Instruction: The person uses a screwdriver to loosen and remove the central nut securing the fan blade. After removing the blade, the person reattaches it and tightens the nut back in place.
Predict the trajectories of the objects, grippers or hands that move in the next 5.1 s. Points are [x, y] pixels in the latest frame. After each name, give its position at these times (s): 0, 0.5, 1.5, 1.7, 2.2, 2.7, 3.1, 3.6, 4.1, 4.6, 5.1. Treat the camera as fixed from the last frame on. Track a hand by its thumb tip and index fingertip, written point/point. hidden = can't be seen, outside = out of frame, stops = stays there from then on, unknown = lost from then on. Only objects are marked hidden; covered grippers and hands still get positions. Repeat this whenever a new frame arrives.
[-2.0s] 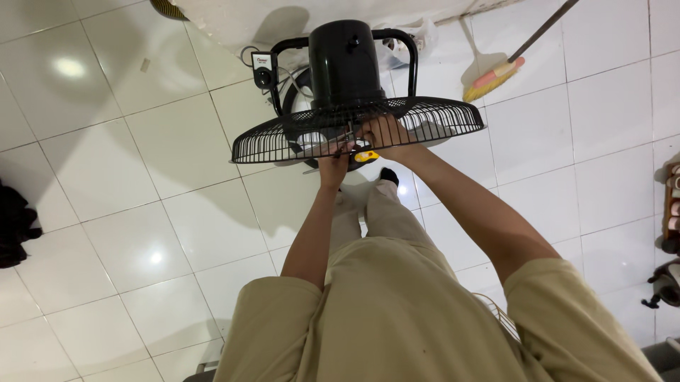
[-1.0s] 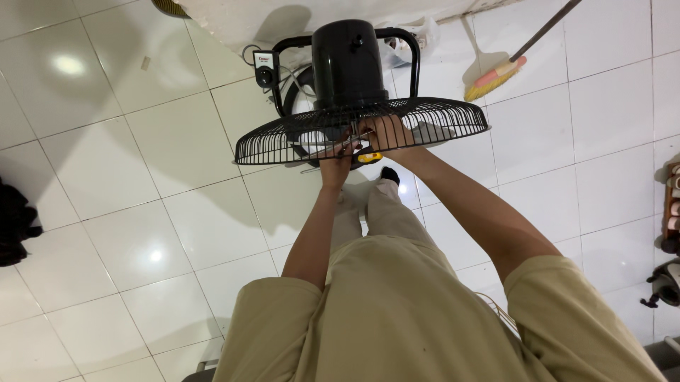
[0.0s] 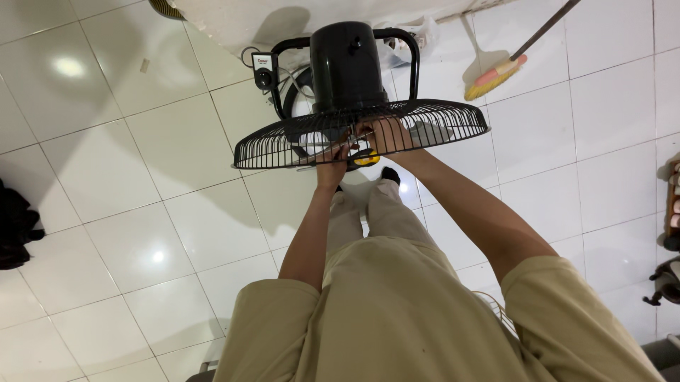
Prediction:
yellow and black screwdriver: [357, 162] [357, 164] [356, 162] [356, 163] [352, 164] [346, 166] [344, 164] [331, 145] [309, 108] [301, 107] [279, 110]
silver metal fan blade: [351, 143] [352, 145] [351, 144] [352, 145] [347, 145] [338, 146] [333, 144] [319, 119] [295, 80] [305, 43] [286, 23]
left hand: [347, 146]/[351, 144] [348, 147]/[349, 137] [347, 147]/[347, 133] [347, 149]/[347, 135] [343, 148]/[344, 148] [341, 152]/[340, 146] [339, 149]/[340, 150] [325, 125]/[327, 127] [300, 91]/[305, 100] [293, 86]/[288, 93] [266, 88]/[269, 84]
right hand: [368, 133]/[360, 129] [365, 133]/[360, 128] [365, 135]/[366, 132] [363, 134]/[363, 133] [367, 136]/[371, 130] [404, 157]/[400, 149] [484, 183]/[478, 174] [429, 185]/[427, 180] [382, 176]/[381, 171] [368, 172]/[369, 165] [364, 182]/[362, 177]

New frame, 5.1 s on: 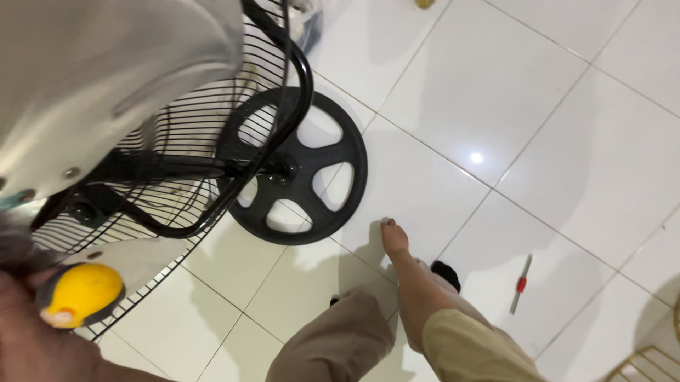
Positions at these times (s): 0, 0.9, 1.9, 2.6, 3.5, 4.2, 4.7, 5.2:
yellow and black screwdriver: [76, 295] [252, 209] [272, 240] [291, 246] [319, 243] stops
silver metal fan blade: [32, 170] [207, 173] [255, 211] [269, 215] [299, 211] stops
small metal fastener: [388, 221] [360, 202] [333, 196] [332, 208] hidden hidden hidden hidden
left hand: [5, 295]/[36, 271] [221, 186]/[220, 182] [245, 216]/[252, 211] [268, 223]/[272, 216] [296, 220]/[300, 211] [292, 222]/[290, 216] [291, 222]/[295, 213] [294, 221]/[300, 212]
right hand: [388, 230]/[385, 224] [355, 206]/[356, 200] [274, 256]/[268, 248] [263, 277]/[253, 270] [284, 300]/[270, 298] [287, 225]/[277, 224] [294, 200]/[288, 201] [301, 200]/[297, 189]

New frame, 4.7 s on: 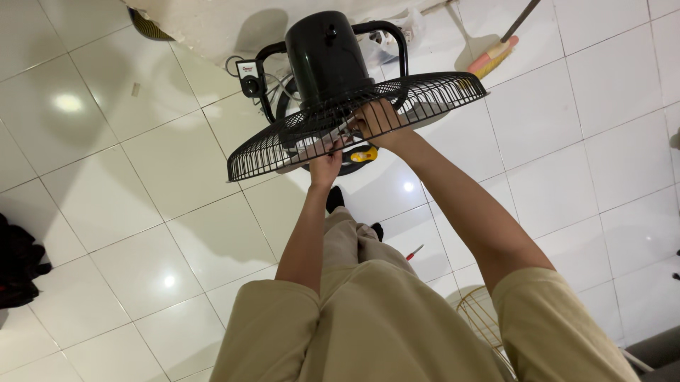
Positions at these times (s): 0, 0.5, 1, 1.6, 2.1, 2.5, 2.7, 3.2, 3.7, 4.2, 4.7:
right hand: [360, 122]/[353, 122] [361, 124]/[358, 118] [361, 125]/[367, 123] [362, 122]/[369, 118] [361, 124]/[370, 121] [361, 122]/[368, 116] [361, 125]/[368, 119] [360, 123]/[366, 117] [358, 123]/[366, 119] [363, 125]/[362, 120] [375, 128]/[368, 120]

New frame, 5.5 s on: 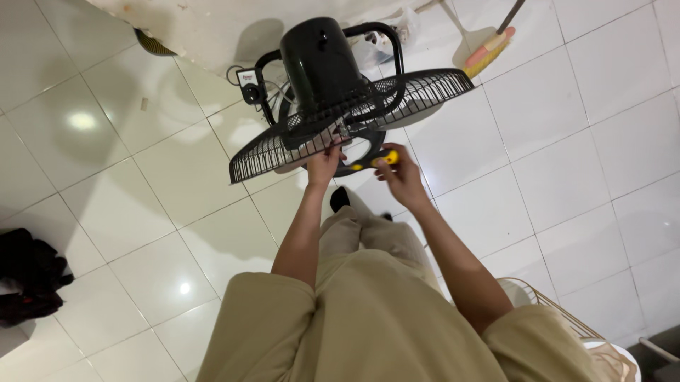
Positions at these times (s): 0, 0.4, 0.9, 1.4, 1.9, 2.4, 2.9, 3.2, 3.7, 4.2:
yellow and black screwdriver: [368, 163] [449, 160] [410, 134] [408, 129] [415, 123] [424, 119] [422, 130] [417, 126] [419, 122] [422, 122]
right hand: [379, 163]/[383, 147] [483, 167]/[491, 150] [432, 137]/[440, 119] [429, 132]/[438, 113] [433, 121]/[438, 104] [444, 117]/[446, 107] [441, 131]/[446, 119] [440, 128]/[445, 117] [446, 119]/[436, 106] [442, 108]/[441, 110]

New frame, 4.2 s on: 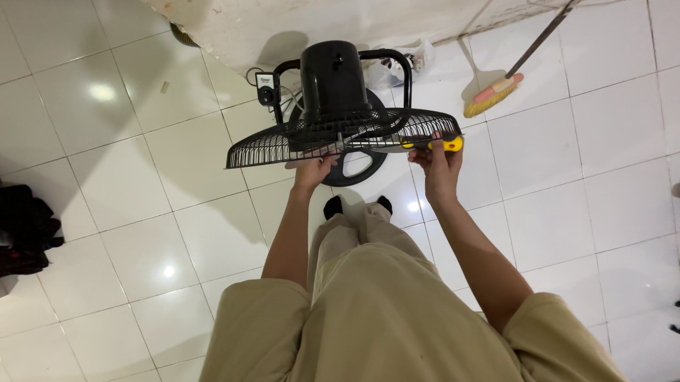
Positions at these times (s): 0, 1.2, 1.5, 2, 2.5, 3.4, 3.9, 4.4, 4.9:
yellow and black screwdriver: [416, 144] [416, 142] [415, 143] [414, 142] [413, 152] [401, 152] [415, 168] [404, 164] [410, 163]
left hand: [330, 154]/[333, 150] [332, 154]/[335, 150] [332, 154]/[334, 148] [330, 156]/[336, 151] [332, 153]/[334, 148] [335, 151]/[338, 146] [340, 153]/[338, 147] stops
right hand: [436, 134]/[436, 136] [446, 139]/[443, 134] [445, 144]/[443, 137] [443, 143]/[441, 139] [429, 151]/[437, 145] [415, 159]/[404, 146] [416, 171]/[415, 171] [419, 169]/[411, 160] [432, 171]/[412, 157]

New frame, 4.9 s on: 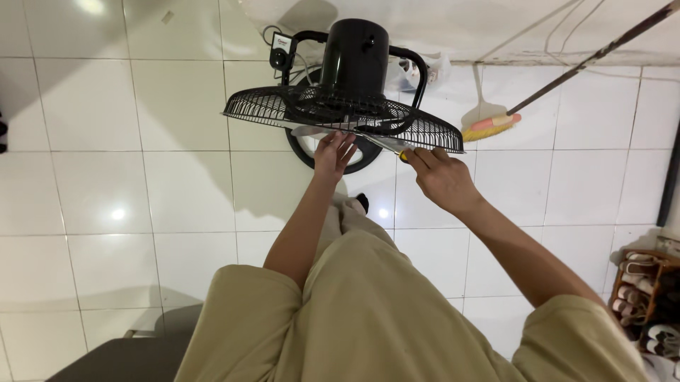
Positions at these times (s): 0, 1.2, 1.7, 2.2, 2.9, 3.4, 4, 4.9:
yellow and black screwdriver: [405, 157] [389, 149] [389, 155] [382, 151] [393, 141] [402, 139] [405, 144] [409, 144]
silver metal fan blade: [345, 131] [326, 115] [329, 121] [332, 119] [338, 116] stops
left hand: [338, 135]/[338, 134] [333, 119]/[320, 111] [313, 125]/[323, 118] [312, 124]/[331, 112] [324, 116]/[336, 108] [329, 114]/[339, 105] [341, 113]/[337, 106] [343, 113]/[341, 106]
right hand: [423, 171]/[409, 151] [399, 165]/[395, 145] [401, 165]/[391, 151] [401, 163]/[388, 149] [395, 146]/[399, 133] [420, 156]/[409, 140] [413, 137]/[410, 142] [426, 140]/[420, 141]

